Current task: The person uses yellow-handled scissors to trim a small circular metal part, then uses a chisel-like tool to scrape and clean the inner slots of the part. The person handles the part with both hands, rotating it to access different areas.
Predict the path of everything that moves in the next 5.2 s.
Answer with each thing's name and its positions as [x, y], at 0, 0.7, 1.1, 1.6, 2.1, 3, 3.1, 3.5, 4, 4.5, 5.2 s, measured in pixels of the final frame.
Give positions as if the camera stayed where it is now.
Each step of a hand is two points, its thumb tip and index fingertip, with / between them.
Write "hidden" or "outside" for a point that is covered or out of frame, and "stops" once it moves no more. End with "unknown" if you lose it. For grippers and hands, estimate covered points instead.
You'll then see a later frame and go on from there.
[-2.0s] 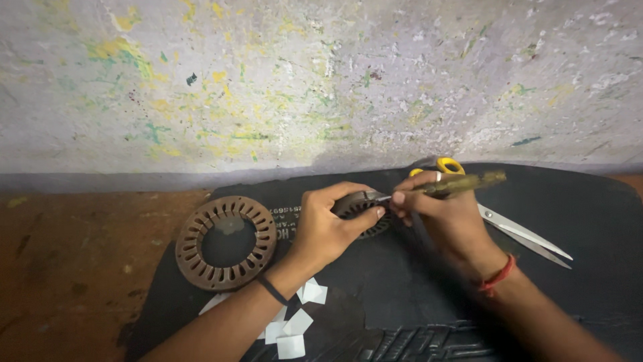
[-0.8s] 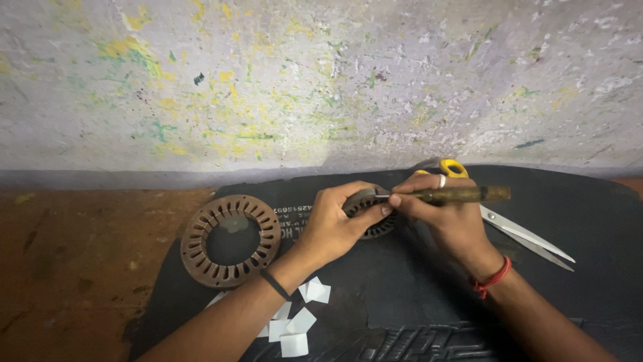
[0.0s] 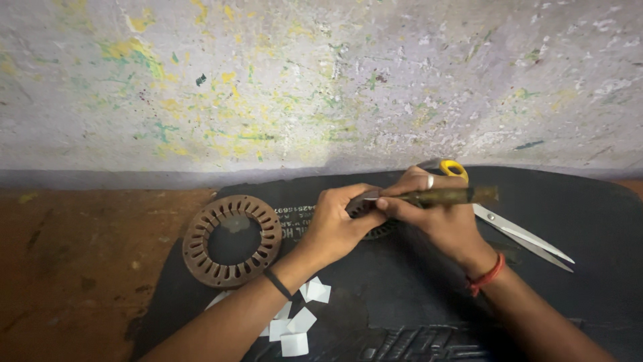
olive-handled screwdriver tool: [436, 196] [451, 200] [456, 195] [435, 198] [454, 191] [441, 190] [443, 187] [437, 188] [443, 189] [446, 186] [436, 190]
right hand: [385, 205]/[388, 199] [393, 209]/[393, 197] [397, 206]/[398, 196] [385, 211]/[386, 203] [405, 202]/[405, 194] [394, 203]/[392, 193] [395, 202]/[394, 193] [389, 204]/[390, 197] [392, 204]/[392, 195] [394, 202]/[394, 194] [392, 208]/[390, 200]

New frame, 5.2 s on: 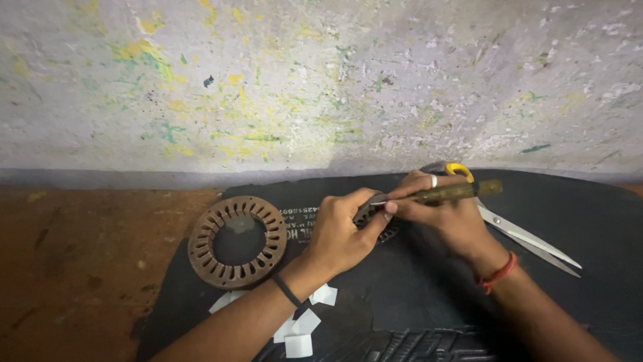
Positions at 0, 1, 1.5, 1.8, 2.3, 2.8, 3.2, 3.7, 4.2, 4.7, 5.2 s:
small slotted metal stator ring: [376, 216] [381, 221] [379, 221] [379, 220] [378, 219] [377, 217] [375, 215] [375, 215] [377, 216] [384, 221] [393, 214]
olive-handled screwdriver tool: [441, 193] [428, 197] [443, 194] [454, 176] [481, 163] [465, 189] [451, 197] [447, 185] [458, 180] [450, 170] [468, 163]
left hand: [392, 210]/[385, 202] [376, 216]/[383, 205] [372, 215]/[380, 203] [371, 211]/[378, 201] [369, 209]/[385, 200] [391, 213]/[389, 199] [396, 215]/[394, 207] [391, 216]/[385, 205] [394, 215]/[391, 199] [397, 255]/[397, 171] [405, 248]/[388, 173]
right hand: [397, 211]/[395, 203] [403, 184]/[403, 177] [412, 204]/[407, 193] [423, 203]/[426, 189] [432, 182]/[439, 182] [421, 201]/[427, 192] [399, 210]/[410, 205] [402, 200]/[414, 196] [410, 197]/[424, 189] [418, 181]/[418, 179] [434, 172]/[428, 173]

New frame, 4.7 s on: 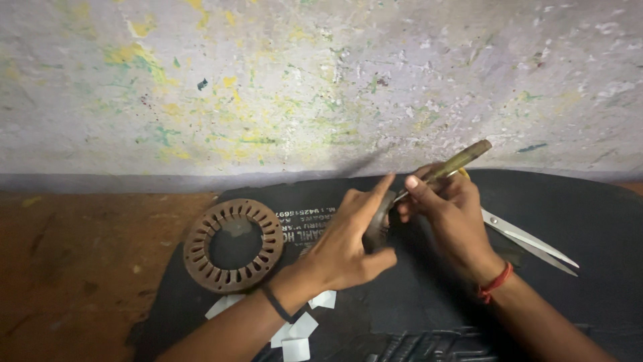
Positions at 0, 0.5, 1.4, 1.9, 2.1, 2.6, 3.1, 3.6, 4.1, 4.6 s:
small slotted metal stator ring: [379, 221] [388, 214] [390, 223] [389, 224] [389, 223] [386, 218] [383, 217] [373, 207] [378, 216] [366, 212]
olive-handled screwdriver tool: [445, 169] [464, 161] [440, 158] [433, 159] [441, 155] [432, 167] [452, 164] [453, 317] stops
dark piece of sandpaper: [458, 251] [458, 251] [458, 251] [458, 251] [458, 251] [458, 251] [458, 251] [466, 244] [396, 214] [391, 206]
left hand: [393, 255]/[391, 170] [401, 249]/[382, 172] [397, 267]/[389, 186] [398, 265]/[393, 187] [397, 265]/[393, 186] [398, 259]/[388, 183] [397, 256]/[387, 184] [393, 242]/[367, 171] [390, 254]/[382, 180] [379, 216]/[376, 182]
right hand: [413, 180]/[413, 179] [429, 171]/[423, 172] [414, 184]/[418, 171] [406, 201]/[414, 185] [406, 200]/[414, 182] [401, 218]/[406, 200] [425, 219]/[426, 198] [466, 265]/[462, 240] [404, 216]/[395, 201] [379, 209]/[389, 195]

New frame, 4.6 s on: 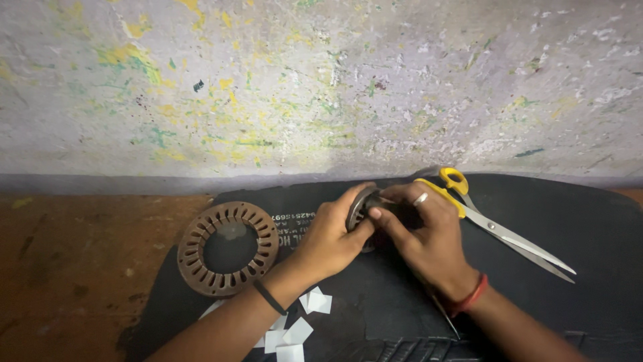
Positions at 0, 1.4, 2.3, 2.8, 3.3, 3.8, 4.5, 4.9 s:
dark piece of sandpaper: [390, 208] [388, 190] [404, 185] [400, 190] [392, 192] [395, 188] [395, 186] [388, 197]
right hand: [376, 210]/[386, 197] [375, 191]/[389, 203] [387, 184]/[401, 198] [389, 189]/[395, 198] [378, 195]/[383, 193] [383, 192]/[388, 194] [378, 190]/[388, 200] [373, 193]/[382, 201]

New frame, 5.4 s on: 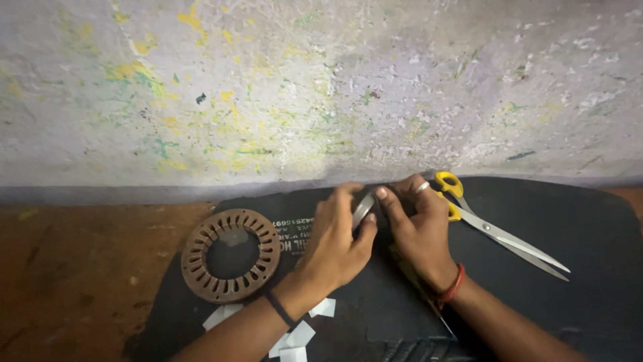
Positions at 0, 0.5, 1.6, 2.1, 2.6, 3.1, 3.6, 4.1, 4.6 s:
dark piece of sandpaper: [393, 193] [398, 194] [383, 211] [385, 211] [397, 196] [394, 196] stops
left hand: [370, 215]/[360, 190] [379, 216]/[369, 202] stops
right hand: [382, 190]/[390, 198] [382, 196]/[385, 198] [372, 204]/[383, 212] [371, 204]/[381, 212] [380, 200]/[393, 212] [377, 202]/[389, 215] [378, 199]/[392, 214] [375, 203]/[388, 217] [377, 202]/[386, 212]

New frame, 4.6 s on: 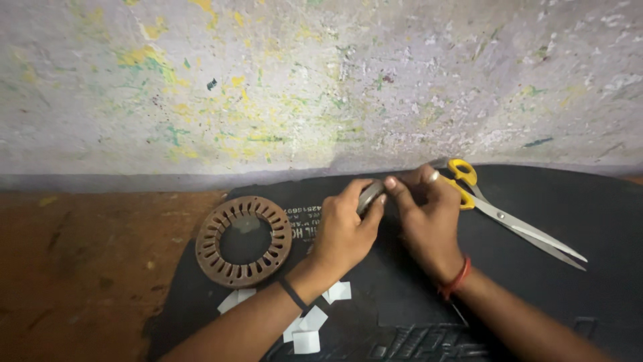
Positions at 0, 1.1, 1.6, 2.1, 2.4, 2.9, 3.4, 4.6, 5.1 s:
small slotted metal stator ring: [371, 197] [384, 213] [384, 208] [380, 205] [386, 211] [385, 212] [381, 206] [379, 214] [376, 212]
dark piece of sandpaper: [403, 183] [425, 182] [432, 217] [437, 185] [416, 208] [414, 196] [403, 193] [433, 178] [438, 171]
left hand: [383, 197]/[378, 185] [401, 222]/[383, 199] [401, 241]/[371, 164] [405, 236]/[376, 167] [402, 250]/[397, 177] [400, 248]/[392, 178] [398, 241]/[390, 174] [375, 198]/[368, 166] [352, 175]/[365, 179]
right hand: [388, 188]/[397, 199] [413, 176]/[421, 182] [420, 234]/[430, 240] [426, 196]/[428, 194] [402, 209]/[414, 206] [394, 198]/[412, 202] [392, 203]/[404, 207] [419, 175]/[428, 178] [426, 171]/[434, 176]

